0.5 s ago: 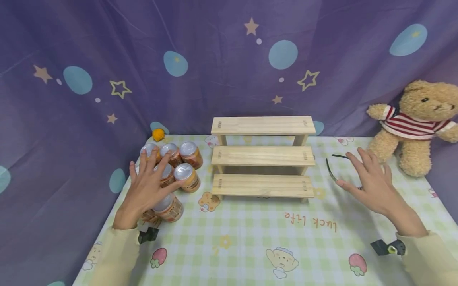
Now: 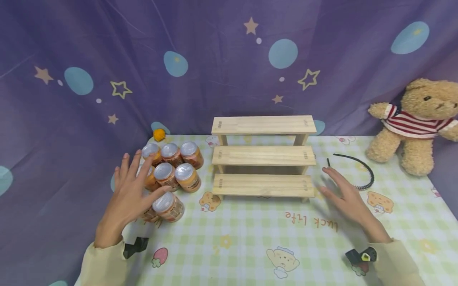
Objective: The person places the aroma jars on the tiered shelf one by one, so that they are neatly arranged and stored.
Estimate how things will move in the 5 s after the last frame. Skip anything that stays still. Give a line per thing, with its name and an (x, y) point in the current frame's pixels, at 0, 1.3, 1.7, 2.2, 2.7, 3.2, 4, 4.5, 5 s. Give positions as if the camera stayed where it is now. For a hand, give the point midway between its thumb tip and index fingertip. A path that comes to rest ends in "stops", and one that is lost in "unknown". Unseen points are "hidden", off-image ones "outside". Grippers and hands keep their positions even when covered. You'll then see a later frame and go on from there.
orange aroma jar with silver lid: (150, 215) (150, 215) (150, 215) (148, 202) (148, 203) (147, 204) (129, 191) (145, 172) (180, 153)
left hand: (156, 171) (125, 187) (131, 196) (135, 202) (138, 202) (135, 203) (107, 191) (117, 172) (146, 153)
right hand: (317, 177) (305, 183) stops

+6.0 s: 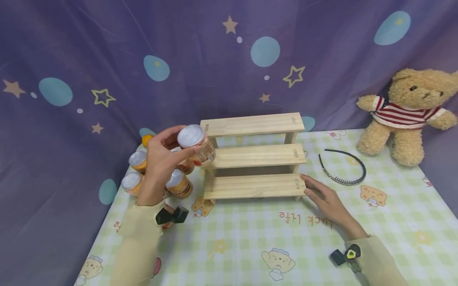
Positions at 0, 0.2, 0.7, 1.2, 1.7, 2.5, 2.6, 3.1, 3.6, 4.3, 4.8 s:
orange aroma jar with silver lid: (197, 145) (205, 140) (220, 129) (237, 120) (258, 113) (271, 110) (274, 110) (278, 108) stops
left hand: (188, 138) (198, 133) (214, 121) (234, 112) (255, 104) (270, 100) (273, 99) (276, 97) (272, 95) (245, 108) (223, 127)

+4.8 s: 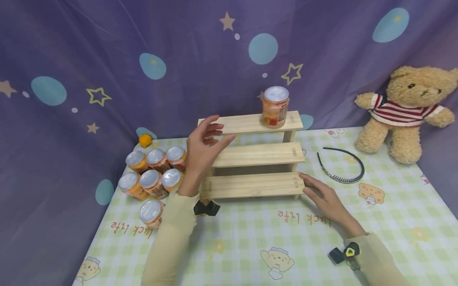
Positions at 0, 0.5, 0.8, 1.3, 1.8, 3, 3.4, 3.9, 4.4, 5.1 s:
orange aroma jar with silver lid: (152, 214) (152, 214) (152, 214) (152, 214) (152, 214) (156, 214) (155, 215) (155, 214) (160, 210) (175, 195)
left hand: (220, 126) (198, 154) (181, 169) (144, 190) (127, 205) (148, 212) (148, 210) (147, 210) (152, 205) (167, 191)

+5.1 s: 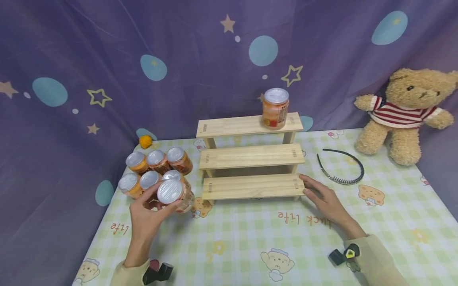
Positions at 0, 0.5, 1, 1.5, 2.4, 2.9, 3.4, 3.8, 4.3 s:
orange aroma jar with silver lid: (175, 195) (189, 179) (203, 157) (217, 134) (241, 112) (245, 111) stops
left hand: (167, 191) (182, 174) (197, 151) (213, 126) (237, 101) (241, 101) (241, 99) (232, 103) (204, 118)

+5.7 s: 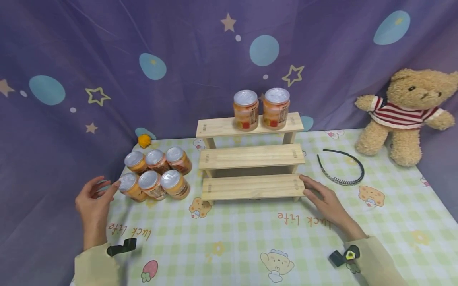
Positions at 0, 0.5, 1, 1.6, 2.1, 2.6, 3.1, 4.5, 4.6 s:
yellow-orange aroma jar with silver lid: (132, 187) (132, 187) (132, 186) (131, 186) (131, 187) (128, 187) (122, 189) (132, 159) (136, 156)
left hand: (107, 179) (115, 186) (121, 186) (123, 184) (123, 183) (121, 183) (113, 185) (121, 154) (125, 150)

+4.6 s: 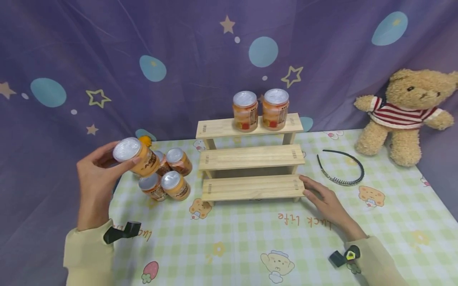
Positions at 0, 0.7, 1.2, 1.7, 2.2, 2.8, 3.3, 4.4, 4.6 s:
yellow-orange aroma jar with silver lid: (137, 156) (173, 131) (196, 120) (210, 114) (215, 115) stops
left hand: (126, 151) (165, 123) (189, 111) (204, 103) (208, 104) (204, 105) (192, 109) (139, 156) (133, 165)

